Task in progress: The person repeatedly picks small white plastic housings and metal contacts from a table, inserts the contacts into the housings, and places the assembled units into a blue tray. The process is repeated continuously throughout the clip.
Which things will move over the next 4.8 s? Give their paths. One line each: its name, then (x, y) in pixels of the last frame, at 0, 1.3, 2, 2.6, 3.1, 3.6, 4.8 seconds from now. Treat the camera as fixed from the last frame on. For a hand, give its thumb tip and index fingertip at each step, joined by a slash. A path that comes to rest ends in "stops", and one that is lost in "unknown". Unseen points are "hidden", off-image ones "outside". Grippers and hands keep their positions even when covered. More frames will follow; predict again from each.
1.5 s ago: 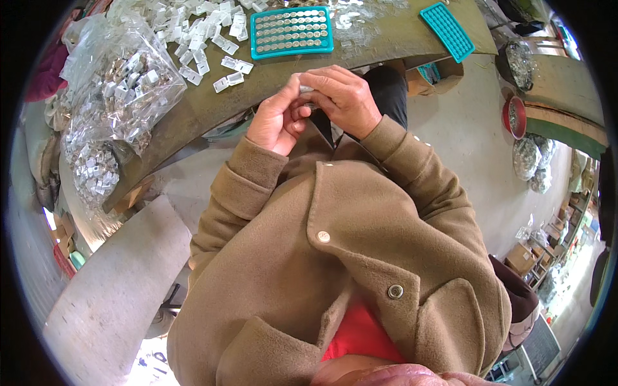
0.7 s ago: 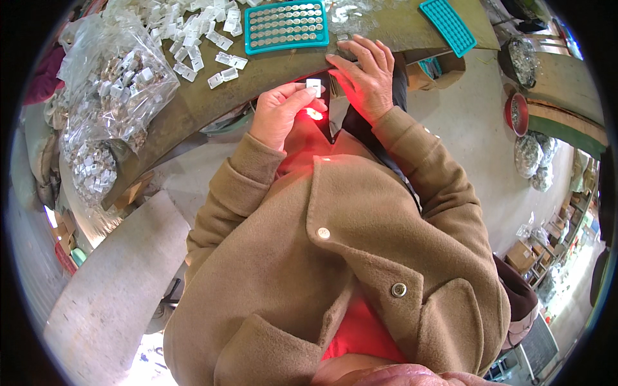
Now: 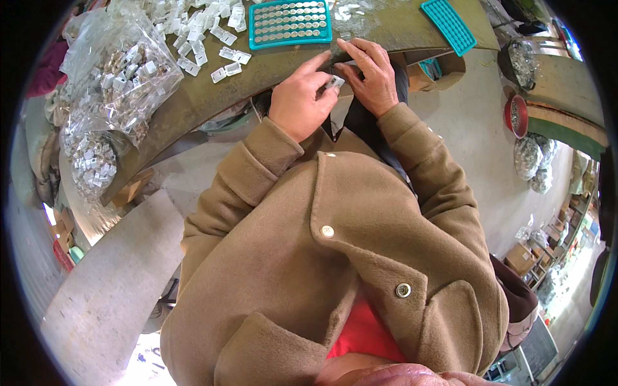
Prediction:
white plastic battery housing with LED string attached: (334, 84) (316, 66) (298, 71) (244, 100) hidden hidden hidden
white hinged plastic housing: (226, 71) (226, 71) (226, 71) (227, 70) (228, 68) (219, 68) (241, 38)
left hand: (335, 89)/(331, 81) (302, 65)/(317, 66) (292, 69)/(299, 79) (244, 62)/(252, 60) (233, 76)/(222, 72) (236, 62)/(229, 59) (236, 35)/(246, 34)
right hand: (340, 65)/(340, 40) (326, 59)/(321, 55) (310, 67)/(306, 64) outside outside outside outside

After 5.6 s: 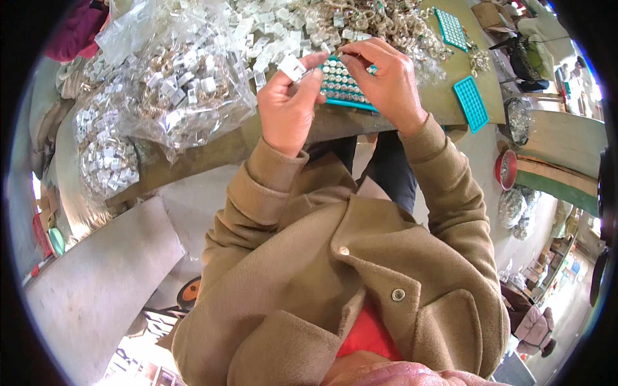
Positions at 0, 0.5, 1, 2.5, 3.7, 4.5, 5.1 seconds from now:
white hinged plastic housing: (294, 69) (321, 95) (312, 96) (309, 96) (341, 90) (325, 104) (321, 109)
bundled LED wire with circuit contact: (336, 56) (336, 92) (329, 114) (331, 138) (349, 145) (357, 139) (340, 151)
left hand: (317, 73)/(322, 64) (330, 96)/(326, 93) (335, 103)/(333, 97) (314, 103)/(316, 93) (337, 111)/(332, 91) (318, 106)/(325, 101) (306, 107)/(319, 103)
right hand: (349, 56)/(348, 49) (343, 75)/(334, 72) (341, 92)/(340, 91) (337, 114)/(341, 113) (347, 113)/(348, 113) (350, 117)/(354, 106) (344, 119)/(349, 113)

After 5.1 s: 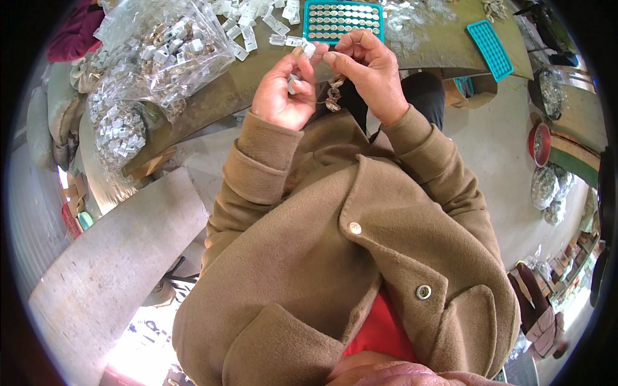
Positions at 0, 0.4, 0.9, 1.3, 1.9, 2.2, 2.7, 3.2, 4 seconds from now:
white hinged plastic housing: (308, 50) (302, 54) (341, 63) (338, 48) (339, 45) (339, 54) (340, 46) stops
bundled LED wire with circuit contact: (334, 93) (327, 77) (365, 87) (356, 83) (353, 84) stops
left hand: (292, 50)/(308, 46) (297, 62)/(304, 57) (347, 75)/(351, 67) (337, 60)/(343, 53) (338, 63)/(341, 52) (337, 68)/(340, 60) (335, 60)/(340, 54) (329, 56)/(334, 55) (336, 59)/(341, 55)
right hand: (332, 57)/(337, 51) (375, 47)/(375, 43) (374, 40)/(374, 36) (368, 41)/(362, 35) (348, 57)/(352, 50) (349, 67)/(353, 66) (350, 57)/(351, 49) (358, 51)/(354, 43) (354, 53)/(351, 43)

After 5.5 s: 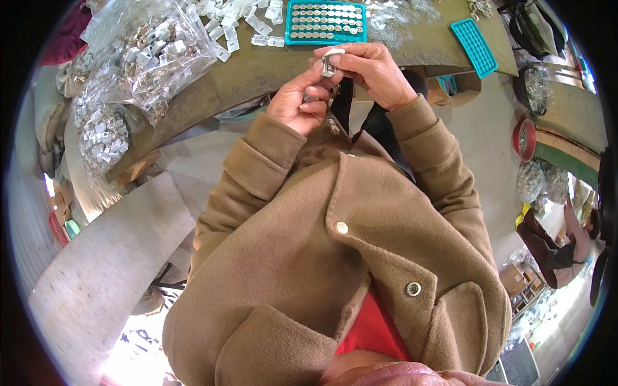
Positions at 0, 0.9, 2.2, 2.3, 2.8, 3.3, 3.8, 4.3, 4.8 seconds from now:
white plastic battery housing with LED string attached: hidden hidden (316, 101) (314, 102) (304, 96) hidden hidden hidden hidden
white hinged plastic housing: (330, 62) (344, 84) (333, 67) (333, 68) (325, 69) (320, 63) (138, 31) hidden hidden
bundled LED wire with circuit contact: (333, 92) (345, 110) (333, 110) (329, 109) (317, 108) (313, 100) hidden hidden hidden
left hand: (313, 62)/(325, 61) (339, 85)/(350, 84) (320, 61)/(335, 66) (322, 63)/(335, 69) (316, 60)/(323, 71) (319, 58)/(320, 71) (152, 21)/(159, 13) (266, 32)/(277, 18) (274, 29)/(266, 4)
right hand: (335, 56)/(318, 53) (382, 81)/(385, 68) (347, 62)/(340, 60) (344, 63)/(340, 60) (340, 65)/(338, 65) (333, 60)/(330, 57) outside outside (286, 11)/(281, 4)

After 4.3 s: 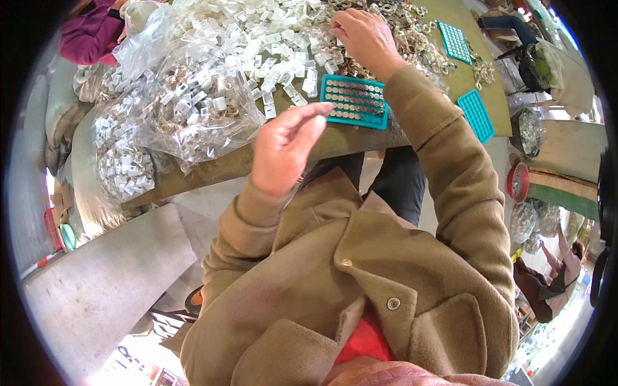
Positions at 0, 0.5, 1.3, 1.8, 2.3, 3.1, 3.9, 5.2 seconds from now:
white hinged plastic housing: (302, 113) (302, 113) (302, 113) (302, 113) (293, 120) (331, 118) (327, 113) (323, 124)
bundled LED wire with circuit contact: hidden (316, 92) (344, 155) (338, 144) (340, 160) (346, 171) hidden (349, 166)
left hand: (313, 118)/(322, 103) (313, 107)/(308, 81) (336, 133)/(338, 133) (320, 133)/(322, 126) (298, 119)/(289, 115) (325, 131)/(327, 116) (323, 129)/(326, 114) (325, 131)/(325, 125)
right hand: (333, 28)/(338, 24) (327, 93)/(322, 85) (343, 124)/(344, 123) (352, 124)/(353, 123) (337, 136)/(340, 135) (343, 136)/(341, 134) (346, 136)/(336, 121) (334, 140)/(334, 134)

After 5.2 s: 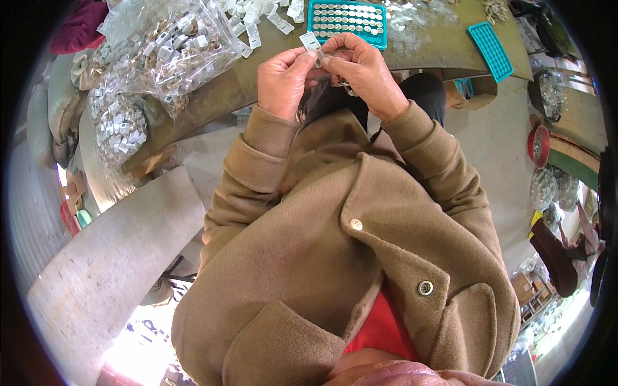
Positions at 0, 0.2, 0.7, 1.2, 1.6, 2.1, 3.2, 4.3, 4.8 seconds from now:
white hinged plastic housing: (312, 45) (310, 44) (320, 42) (324, 42) (310, 51) (301, 49) (322, 53) (324, 45) (312, 44)
bundled LED wire with circuit contact: (346, 88) (348, 86) (355, 82) (344, 94) (346, 83) (350, 69) (350, 69) hidden (340, 73)
left hand: (314, 51)/(316, 49) (312, 50)/(315, 45) (314, 55)/(317, 45) (324, 59)/(324, 48) (313, 57)/(316, 54) (297, 52)/(307, 47) (326, 64)/(331, 59) (323, 62)/(329, 55) (310, 55)/(316, 52)
right hand: (324, 60)/(324, 55) (324, 61)/(326, 55) (336, 53)/(334, 61) (331, 60)/(333, 61) (332, 60)/(329, 53) (335, 61)/(337, 55) (354, 36)/(355, 35) (335, 59)/(335, 56) (343, 38)/(341, 37)

